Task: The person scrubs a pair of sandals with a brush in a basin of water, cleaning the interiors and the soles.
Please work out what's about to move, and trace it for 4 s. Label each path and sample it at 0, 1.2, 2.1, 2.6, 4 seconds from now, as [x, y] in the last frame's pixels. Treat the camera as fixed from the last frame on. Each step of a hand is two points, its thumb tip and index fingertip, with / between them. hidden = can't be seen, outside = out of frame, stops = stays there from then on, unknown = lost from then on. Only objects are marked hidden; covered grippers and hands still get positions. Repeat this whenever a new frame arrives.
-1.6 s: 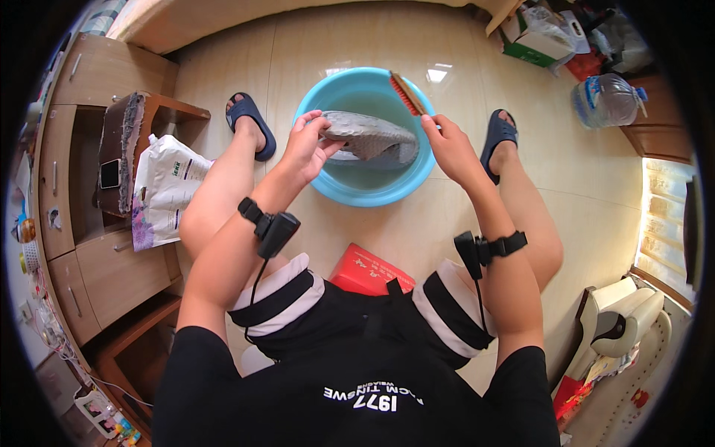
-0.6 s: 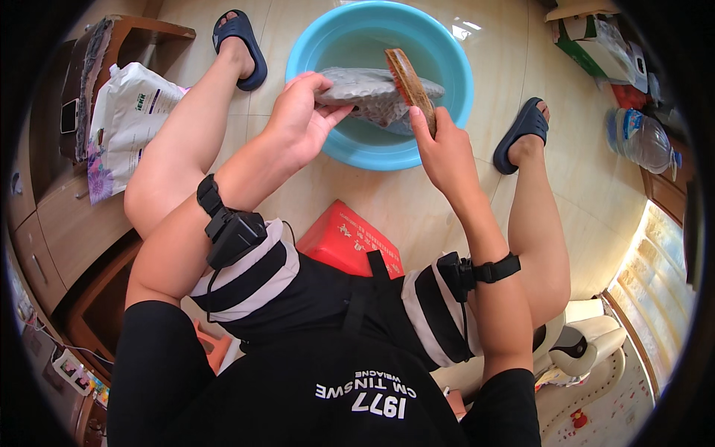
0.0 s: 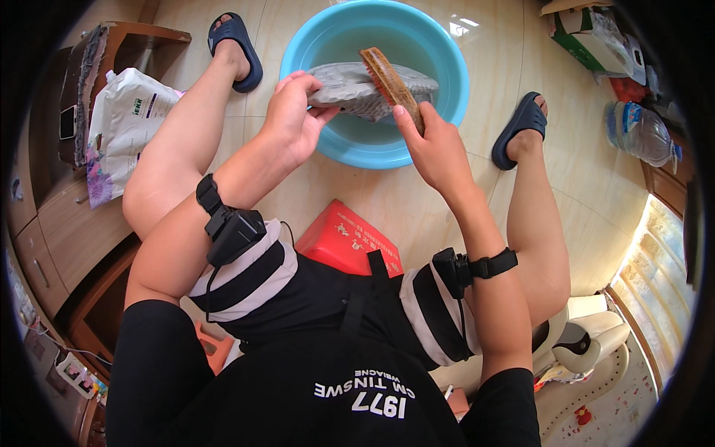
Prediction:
wooden brush with red bristles: [391, 85] [408, 82] [377, 84] [382, 81] [388, 85]
left hand: [323, 82]/[311, 72] [323, 83]/[311, 68] [320, 69]/[323, 84] [320, 72]/[319, 83] [319, 80]/[309, 69]

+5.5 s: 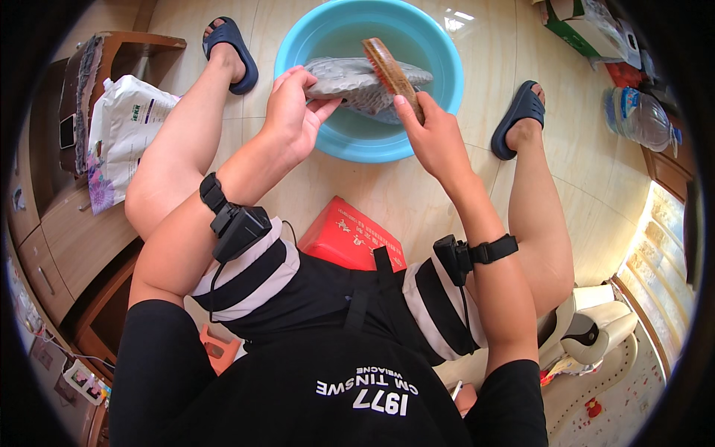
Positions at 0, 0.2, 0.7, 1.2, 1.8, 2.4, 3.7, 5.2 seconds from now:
gray textured clog sandal: [363, 82] [366, 80] [362, 75] [361, 80] [366, 100] [367, 104] [356, 99] [372, 99]
wooden brush with red bristles: [392, 76] [368, 81] [382, 75] [424, 48] [442, 46] [449, 43] [474, 38] [468, 36]
left hand: [314, 74]/[311, 71] [317, 80]/[305, 67] [317, 78]/[310, 61] [304, 65]/[311, 45] [347, 98]/[346, 76] [341, 113]/[344, 86] [330, 112]/[314, 70] [357, 119]/[353, 81]
right hand: [397, 100]/[414, 120] [377, 111]/[399, 127] [388, 104]/[409, 121] [423, 80]/[426, 97] [437, 76]/[436, 94] [443, 73]/[442, 96] [468, 63]/[458, 86] [460, 59]/[452, 82]

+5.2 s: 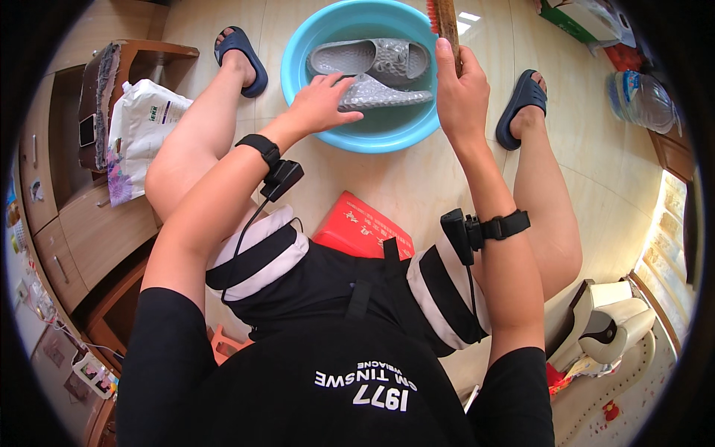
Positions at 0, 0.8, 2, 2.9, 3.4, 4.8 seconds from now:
wooden brush with red bristles: [446, 21] [473, 22] [459, 26] [457, 29] [461, 29] [478, 37]
left hand: [360, 113]/[354, 78] [371, 113]/[388, 91] [372, 125]/[342, 84] [372, 131]/[343, 83] [372, 134]/[350, 90] [360, 114]/[345, 64]
right hand: [440, 41]/[439, 66] [467, 37]/[462, 68] [452, 40]/[447, 64] [449, 41]/[447, 67] [454, 38]/[450, 67] [467, 26]/[461, 49]

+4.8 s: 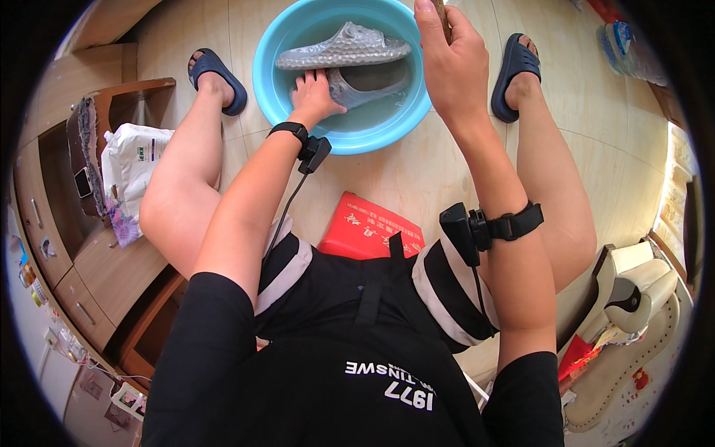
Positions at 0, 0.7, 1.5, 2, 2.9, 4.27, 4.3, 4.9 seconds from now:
wooden brush with red bristles: [440, 11] [439, 8] [461, 5] [433, 30] [401, 63] [386, 98] [383, 97] [369, 100]
left hand: [344, 112]/[319, 64] [349, 105]/[326, 58] [346, 105]/[333, 72] [342, 104]/[331, 69] [335, 115]/[326, 76] [341, 114]/[334, 74] stops
right hand: [423, 2]/[424, 29] [422, 3]/[424, 30] outside/[443, 26] outside/[449, 19] [411, 84]/[430, 87] [410, 108]/[411, 91] [407, 107]/[408, 91] [385, 106]/[385, 91]

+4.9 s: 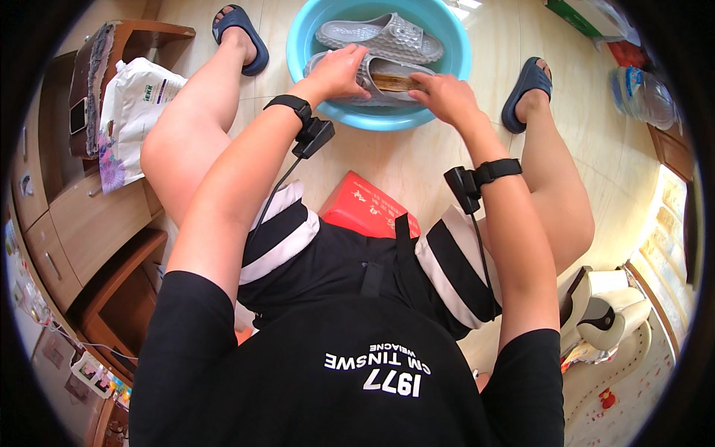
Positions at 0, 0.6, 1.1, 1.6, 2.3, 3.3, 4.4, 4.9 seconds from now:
wooden brush with red bristles: [397, 83] [419, 88] [381, 79] [429, 90] [380, 74] [413, 86] [437, 90] [413, 87]
right hand: [411, 91]/[413, 78] [444, 100]/[445, 86] [389, 89]/[387, 73] [456, 104]/[454, 89] [386, 87]/[394, 76] [442, 102]/[438, 85] [463, 101]/[462, 87] [440, 98]/[437, 82]

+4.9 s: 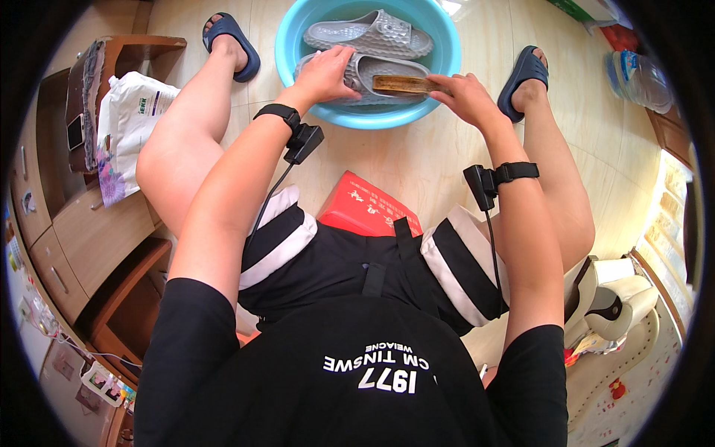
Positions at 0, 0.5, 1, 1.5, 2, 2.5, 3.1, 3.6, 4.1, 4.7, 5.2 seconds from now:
wooden brush with red bristles: [404, 84] [366, 76] [396, 76] [428, 85] [391, 87] [375, 74] [394, 88] [372, 83] [390, 86] [402, 89] [417, 70]
right hand: [433, 93]/[429, 77] [368, 87]/[366, 68] [425, 88]/[423, 74] [454, 97]/[451, 82] [411, 98]/[409, 80] [385, 82]/[394, 81] [418, 92]/[429, 102] [380, 84]/[392, 93] [412, 91]/[423, 102] [431, 97]/[430, 90] [437, 86]/[453, 83]

